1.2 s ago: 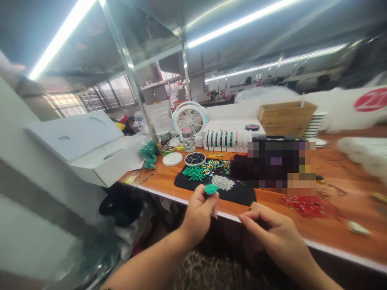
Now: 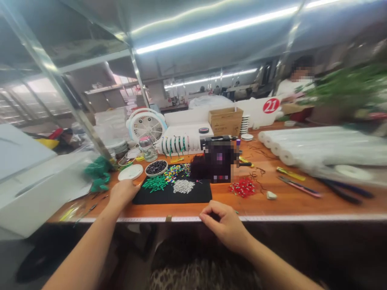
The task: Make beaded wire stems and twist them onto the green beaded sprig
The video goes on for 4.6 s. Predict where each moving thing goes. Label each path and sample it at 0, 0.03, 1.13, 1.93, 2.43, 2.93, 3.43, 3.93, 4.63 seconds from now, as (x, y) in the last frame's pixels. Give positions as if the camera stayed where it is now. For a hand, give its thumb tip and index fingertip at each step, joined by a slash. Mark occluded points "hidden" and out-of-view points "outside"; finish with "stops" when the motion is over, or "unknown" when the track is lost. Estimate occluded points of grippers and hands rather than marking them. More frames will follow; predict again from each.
pink-handled snips: (301, 187) (301, 187) (301, 187) (301, 187) (268, 215) (227, 250) (220, 248) (223, 251) (218, 243)
right hand: (203, 215)/(205, 223) (203, 216)/(205, 224) (210, 212)/(208, 220) (257, 196)/(256, 201) (303, 177)/(297, 181) (228, 239)/(220, 264) (217, 235)/(220, 266) (221, 243)/(226, 278) (216, 231)/(217, 261)

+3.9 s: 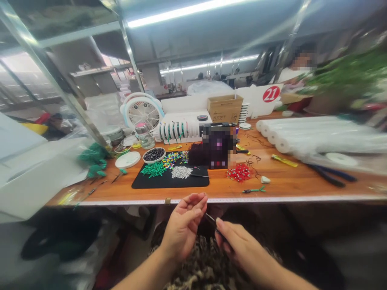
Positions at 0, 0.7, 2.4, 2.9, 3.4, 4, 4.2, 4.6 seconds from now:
small green beaded stem: (255, 191) (255, 191) (255, 191) (255, 191) (254, 175) (220, 230) (210, 234) (229, 212)
pink-handled snips: (218, 226) (213, 220) (294, 175) stops
left hand: (201, 208)/(196, 197) (199, 203)/(195, 205) unknown
right hand: (216, 220)/(220, 248) (212, 210)/(212, 235) (225, 197)/(223, 197) (229, 187)/(228, 190) (252, 182)/(245, 183) (222, 237)/(233, 256) (217, 243)/(232, 262) (232, 265)/(226, 251)

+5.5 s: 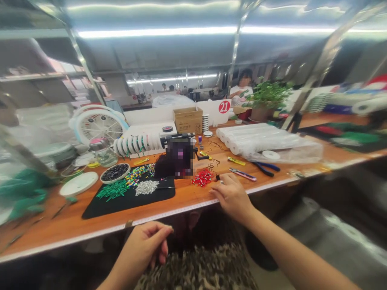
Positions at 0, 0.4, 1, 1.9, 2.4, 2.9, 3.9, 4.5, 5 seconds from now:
small green beaded stem: (218, 179) (220, 193) stops
thin dark wire: hidden hidden hidden (186, 202) (172, 207) (171, 207) (170, 205) (163, 226) (173, 213)
left hand: (177, 225)/(172, 240) (184, 218)/(178, 230) (163, 175)/(159, 178) (191, 222)/(191, 230) (176, 221)/(175, 229) (174, 216)/(171, 231) (178, 210)/(177, 228) (188, 216)/(191, 212) (174, 208)/(175, 214)
right hand: (208, 193)/(207, 195) (188, 226)/(187, 233) (193, 216)/(196, 225) (180, 214)/(182, 221) (182, 213)/(183, 219) (179, 222)/(182, 231) (181, 216)/(184, 224) (187, 210)/(193, 222) (188, 210)/(189, 216)

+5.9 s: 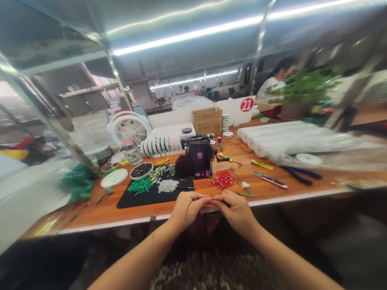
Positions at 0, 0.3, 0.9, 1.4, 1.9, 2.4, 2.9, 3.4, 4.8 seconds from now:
thin dark wire: (197, 199) (198, 201) (199, 201) (202, 201) (201, 204) (198, 206) (199, 207) (193, 213) (201, 211)
left hand: (209, 198)/(213, 204) (210, 199)/(214, 204) (211, 199)/(216, 206) (191, 189)/(193, 200) (184, 194)/(186, 195) (180, 201)/(182, 202) (180, 203)/(182, 204) (180, 204)/(182, 206) (198, 210)/(198, 222)
right hand: (215, 200)/(212, 204) (214, 201)/(213, 206) (214, 200)/(212, 202) (214, 205)/(216, 212) (215, 208)/(216, 214) (216, 208)/(215, 209) (216, 208)/(217, 211) (218, 213)/(215, 208) (203, 216)/(204, 217)

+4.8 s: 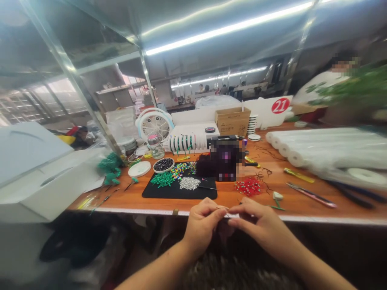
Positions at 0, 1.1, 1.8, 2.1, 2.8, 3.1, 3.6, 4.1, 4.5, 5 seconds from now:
thin dark wire: (227, 212) (230, 212) (219, 208) (218, 209) (224, 201) (237, 195) (240, 198) (242, 197) (243, 198) (242, 201)
left hand: (224, 210)/(225, 223) (193, 190)/(197, 192) (215, 200)/(215, 200) (214, 200)/(205, 198) (220, 205)/(212, 202) (229, 199)/(222, 195) (235, 196)/(234, 194) (237, 197)/(237, 197) (236, 198)/(237, 198) (235, 200)/(236, 199)
right hand: (230, 218)/(229, 218) (234, 219)/(238, 230) (224, 215)/(229, 226) (222, 214)/(227, 225) (223, 205)/(228, 209) (245, 183)/(246, 192) (246, 195)/(239, 198) (248, 196)/(241, 198) (246, 204)/(242, 200) (245, 201)/(242, 207)

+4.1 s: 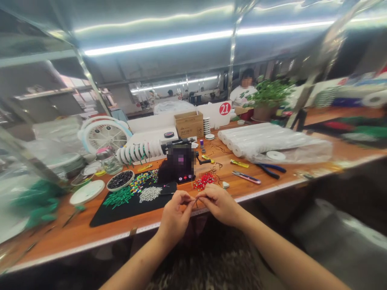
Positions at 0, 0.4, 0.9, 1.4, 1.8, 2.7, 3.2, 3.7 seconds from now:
thin dark wire: (197, 201) (198, 201) (196, 204) (195, 205) (195, 204) (195, 206) (196, 205) (198, 208)
left hand: (192, 201)/(192, 201) (191, 203)/(192, 202) (191, 205)/(190, 204) (191, 206)/(187, 203) (190, 205)/(188, 204) (191, 209)/(196, 211) (193, 211)/(199, 211) (197, 210)/(199, 217)
right hand: (201, 198)/(196, 201) (199, 206)/(196, 203) (199, 203)/(197, 209) (200, 204)/(198, 209) (202, 200)/(196, 204) (201, 206)/(199, 211) (201, 206)/(200, 211) (204, 206)/(203, 212)

